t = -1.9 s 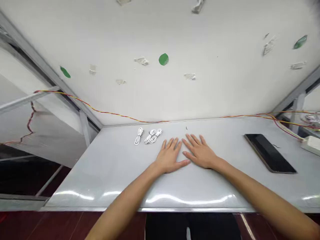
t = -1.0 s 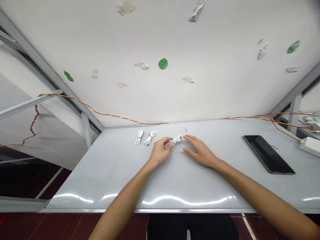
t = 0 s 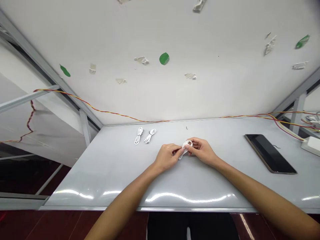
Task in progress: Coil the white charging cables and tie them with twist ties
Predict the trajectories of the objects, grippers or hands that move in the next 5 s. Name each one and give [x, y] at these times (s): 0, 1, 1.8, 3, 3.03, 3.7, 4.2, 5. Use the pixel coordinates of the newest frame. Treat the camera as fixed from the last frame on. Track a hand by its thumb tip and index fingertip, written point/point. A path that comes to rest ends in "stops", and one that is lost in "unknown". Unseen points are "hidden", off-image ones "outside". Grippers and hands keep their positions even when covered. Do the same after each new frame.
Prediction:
white charging cable: [186, 149] [188, 152] [185, 144] [210, 128] [210, 128] [219, 136] stops
white charging cable: [150, 136] [150, 136] [150, 136] [153, 131] [153, 131] [189, 147] [186, 147] [188, 149]
left hand: [185, 150]/[186, 153] [187, 154]/[184, 157] [187, 150]/[188, 153] [159, 137]/[158, 129] [157, 137]/[155, 129] [185, 151]/[189, 142] [179, 147]/[182, 149] [181, 151]/[186, 153]
right hand: [186, 147]/[185, 146] [189, 147]/[188, 147] [191, 140]/[185, 140] [205, 131]/[207, 124] [207, 131]/[208, 125] [187, 144]/[184, 146] [190, 148]/[183, 146] [190, 142]/[184, 140]

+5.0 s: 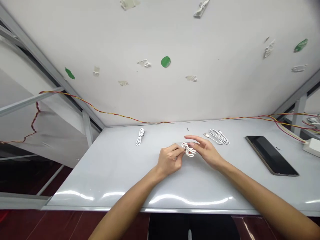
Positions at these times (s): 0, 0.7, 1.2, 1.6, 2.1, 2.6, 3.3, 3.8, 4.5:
white charging cable: [189, 150] [188, 147] [192, 147] [203, 134] [210, 135] [217, 138] stops
white charging cable: [140, 137] [140, 137] [140, 137] [140, 137] [140, 133] [180, 141] [187, 145] [187, 149] [200, 134]
black twist tie: hidden hidden hidden hidden hidden hidden hidden [185, 146] [173, 140]
left hand: [182, 152]/[187, 155] [185, 151]/[185, 155] [182, 147]/[184, 150] [176, 143]/[178, 144] [150, 139]/[150, 129] [179, 142]/[176, 135] [180, 149]/[184, 150] [180, 148]/[183, 149] [174, 145]/[175, 140]
right hand: [191, 143]/[185, 141] [188, 152]/[182, 142] [192, 147]/[186, 144] [202, 133]/[197, 132] [215, 139]/[212, 140] [190, 145]/[186, 140] [186, 152]/[184, 149] [185, 152]/[180, 148] [199, 135]/[196, 134]

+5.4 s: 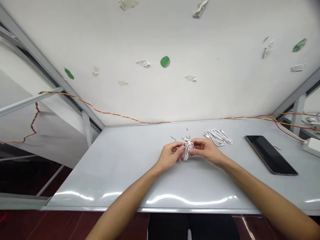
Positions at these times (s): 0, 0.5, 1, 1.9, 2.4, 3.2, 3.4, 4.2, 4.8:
left hand: [186, 149]/[188, 147] [186, 148]/[183, 149] [183, 146]/[185, 147] [184, 146]/[181, 142] [186, 148]/[183, 144] [187, 150]/[185, 150] [187, 149]/[184, 150] [185, 150]/[184, 150] [183, 151]/[187, 150]
right hand: [190, 152]/[186, 147] [188, 150]/[187, 148] [188, 148]/[186, 147] [191, 145]/[188, 146] [190, 147]/[189, 145] [190, 149]/[187, 146] [190, 148]/[189, 146] [190, 145]/[187, 145] [194, 150]/[187, 146]

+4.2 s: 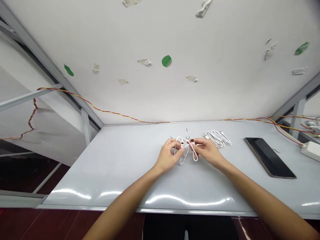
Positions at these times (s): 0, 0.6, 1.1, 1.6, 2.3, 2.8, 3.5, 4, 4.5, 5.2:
white charging cable: [186, 150] [187, 149] [187, 154] [182, 160] [185, 165] [190, 164] [190, 165] [184, 146] [191, 150] [179, 152]
left hand: [185, 150]/[183, 150] [182, 151]/[186, 151] [117, 147]/[114, 149] [109, 157]/[107, 160] [174, 144]/[174, 146] [167, 142]/[170, 141] [181, 153]/[183, 161] [172, 144]/[168, 144] [186, 169]/[186, 158] [184, 152]/[184, 149]
right hand: [190, 145]/[187, 145] [194, 150]/[187, 146] [263, 139]/[262, 141] unknown

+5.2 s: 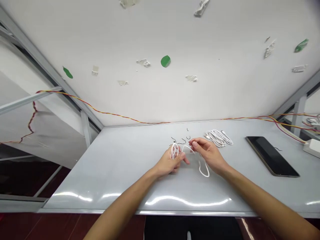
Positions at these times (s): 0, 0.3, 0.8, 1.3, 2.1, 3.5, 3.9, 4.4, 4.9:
white charging cable: [180, 152] [176, 151] [175, 152] [190, 181] [182, 157] [176, 142] [173, 141] [186, 150] [196, 160]
black twist tie: [174, 139] [174, 139] [174, 139] [174, 139] [174, 139] [174, 139] [192, 145] [195, 139] [198, 139]
left hand: [185, 152]/[185, 150] [183, 151]/[179, 149] [182, 159]/[181, 154] unknown
right hand: [193, 143]/[190, 144] [194, 142]/[191, 143] [201, 135]/[203, 141] [196, 139]/[200, 146] [187, 153]/[182, 150] [198, 150]/[193, 146] [192, 145]/[191, 148] [195, 142]/[194, 144] [196, 142]/[192, 142]

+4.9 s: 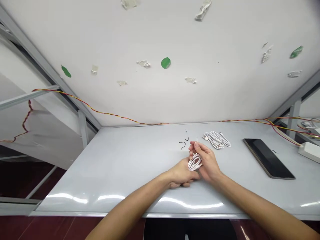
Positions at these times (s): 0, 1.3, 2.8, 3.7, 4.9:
white charging cable: [194, 162] [189, 148] [185, 145] [188, 149] [185, 149]
black twist tie: [197, 141] [191, 150] hidden hidden [186, 149]
left hand: [204, 181]/[199, 167] [188, 148]/[186, 159] [182, 148]/[186, 152] [189, 152]/[189, 149] [193, 156]/[187, 150]
right hand: [195, 144]/[191, 144] [188, 151]/[188, 150] [191, 156]/[181, 153] [194, 152]/[185, 150] [193, 149]/[187, 150]

